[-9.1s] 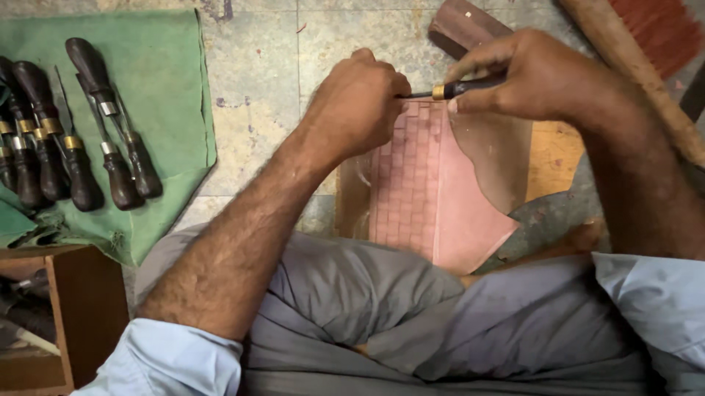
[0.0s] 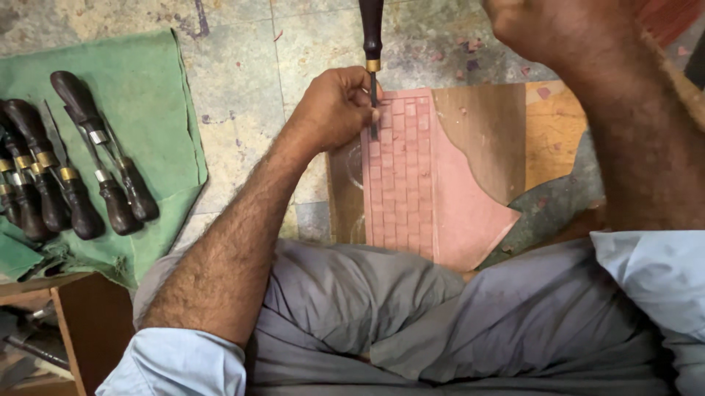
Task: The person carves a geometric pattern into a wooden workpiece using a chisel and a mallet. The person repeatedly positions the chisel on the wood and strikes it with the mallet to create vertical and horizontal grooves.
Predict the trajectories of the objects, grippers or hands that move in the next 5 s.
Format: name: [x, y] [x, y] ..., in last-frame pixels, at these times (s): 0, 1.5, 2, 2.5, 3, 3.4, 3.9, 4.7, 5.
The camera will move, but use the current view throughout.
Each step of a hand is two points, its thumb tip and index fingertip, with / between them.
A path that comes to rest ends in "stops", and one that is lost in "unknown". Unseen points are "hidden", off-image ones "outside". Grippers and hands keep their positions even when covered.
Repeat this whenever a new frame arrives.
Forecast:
dark-handled chisel with brass ferrule: [373, 64] [379, 59] [358, 68] [373, 77] [325, 40] [355, 39] [352, 44] [352, 262] [431, 186]
dark wooden mallet: hidden hidden outside outside [501, 14] [485, 7] stops
left hand: [378, 114]/[378, 103] [377, 111]/[381, 103] [360, 122]/[354, 117] [369, 129]/[360, 120] [349, 88]/[349, 78] [366, 93]/[368, 81] [357, 110]/[362, 102] [359, 317]/[370, 301] [385, 235]/[395, 234]

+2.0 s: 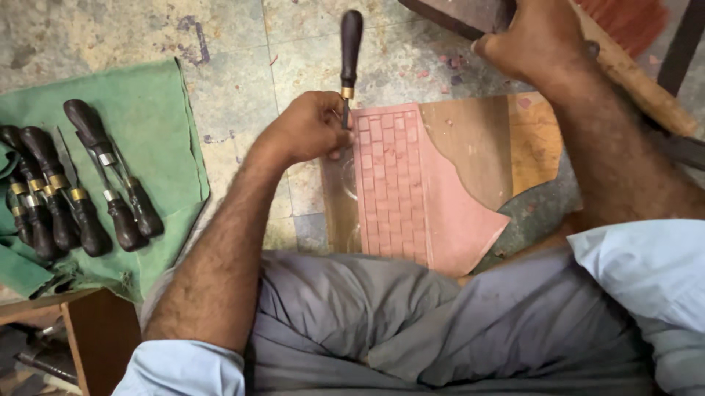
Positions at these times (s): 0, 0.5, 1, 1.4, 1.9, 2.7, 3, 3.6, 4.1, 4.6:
dark-handled chisel with brass ferrule: [348, 86] [362, 93] [318, 63] [345, 61] [341, 64] [345, 262] [417, 189] [468, 77] [466, 83] [491, 78]
dark wooden mallet: [476, 13] [467, 21] [471, 31] [455, 22] stops
left hand: [351, 135]/[346, 130] [360, 141]/[352, 133] [341, 105]/[341, 96] [357, 109]/[359, 98] [348, 123]/[352, 115] [354, 315]/[364, 300] [375, 235]/[386, 234] [350, 115]/[323, 121] [345, 115]/[324, 123] [381, 147]/[336, 99]
right hand: [478, 45]/[504, 5] [477, 60]/[501, 9] [511, 41]/outside [693, 127]/outside [672, 236]/[695, 225] [461, 243]/[422, 189] [428, 181]/[406, 161] [456, 113]/[469, 98] [458, 117]/[478, 109] [478, 116]/[490, 105]

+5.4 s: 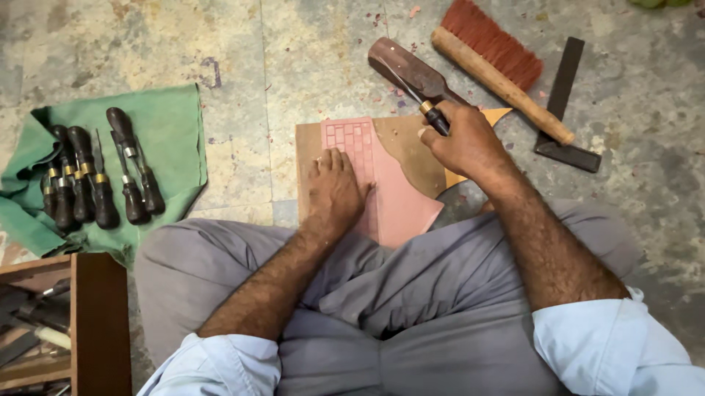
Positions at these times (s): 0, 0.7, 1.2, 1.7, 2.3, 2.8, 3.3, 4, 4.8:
dark-handled chisel with brass ferrule: [426, 107] [428, 106] [422, 103] [416, 73] [339, 108] [288, 76] [314, 112] [320, 128] [322, 127]
dark wooden mallet: [416, 77] [416, 77] [416, 77] [416, 77] [416, 77] [418, 76] [418, 54] [374, 77] [374, 73]
left hand: [373, 183]/[341, 151] [376, 180]/[341, 154] [383, 188]/[348, 144] [394, 189]/[387, 141] [319, 116]/[324, 116] [309, 108]/[311, 102] [327, 133]/[327, 127] [328, 138]/[329, 136] [333, 138]/[333, 139]
right hand: [421, 134]/[432, 125] [423, 132]/[433, 125] [419, 128]/[431, 118] [410, 96]/[425, 83] [347, 113]/[342, 104] [408, 100]/[436, 74] [398, 82]/[424, 37] [394, 90]/[383, 46] [392, 87]/[394, 41]

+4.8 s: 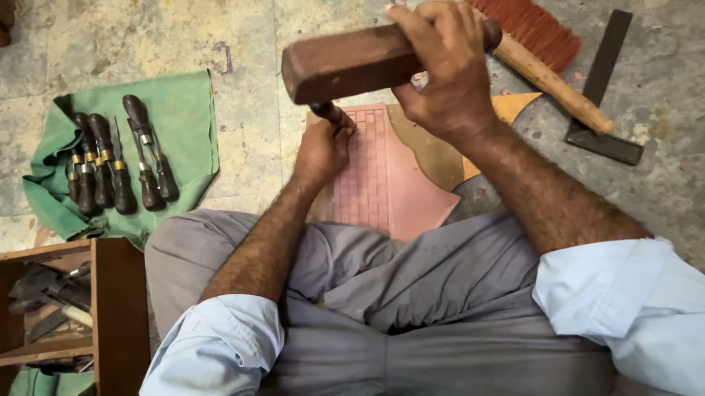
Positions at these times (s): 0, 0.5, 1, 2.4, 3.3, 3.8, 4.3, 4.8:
dark-handled chisel with brass ferrule: [337, 118] [334, 116] [321, 107] [348, 112] [356, 126] [352, 116] [349, 118] [346, 107]
dark wooden mallet: [380, 57] [384, 52] [418, 28] [404, 44] [390, 75] [382, 68] [387, 60] [393, 51]
left hand: [348, 129]/[350, 130] [348, 131]/[350, 131] [340, 122]/[344, 120] [355, 127]/[355, 119] [354, 131]/[357, 122] [356, 127]/[357, 120] [353, 128]/[356, 121] [350, 119]/[352, 116]
right hand: [401, 71]/[395, 19] [403, 72]/[400, 14] [409, 55]/[435, 4] [414, 67]/[427, 25] [421, 67]/[427, 33] [419, 60]/[424, 30] [410, 64]/[431, 32] [421, 60]/[424, 19]

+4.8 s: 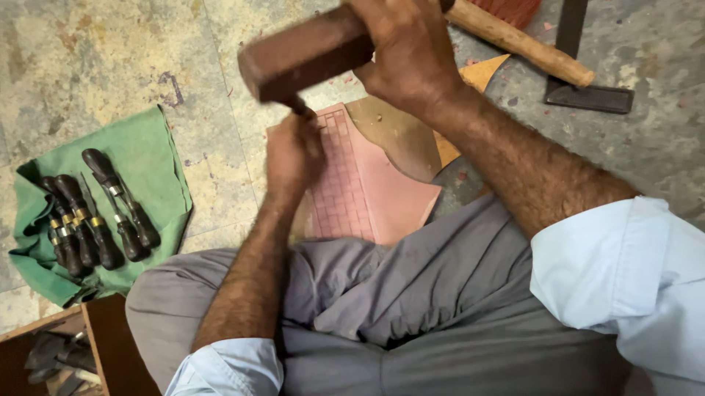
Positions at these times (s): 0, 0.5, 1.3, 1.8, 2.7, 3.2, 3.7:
dark-handled chisel with brass ferrule: [303, 111] [265, 129] [261, 134] [276, 137] [276, 130] [215, 102] [258, 82]
dark wooden mallet: [336, 44] [351, 22] [311, 46] [285, 61] [291, 63] [339, 28] [344, 21]
left hand: [310, 123]/[312, 119] [298, 130]/[290, 134] [293, 133]/[294, 134] [302, 135]/[299, 131] [303, 130]/[300, 125] [255, 112]/[258, 109] [282, 116]/[284, 106]
right hand: [362, 51]/[349, 7] [364, 44]/[375, 5] [335, 64]/[315, 9] [314, 66]/[265, 17] [318, 64]/[283, 18] [348, 57]/outside [354, 53]/[350, 3]

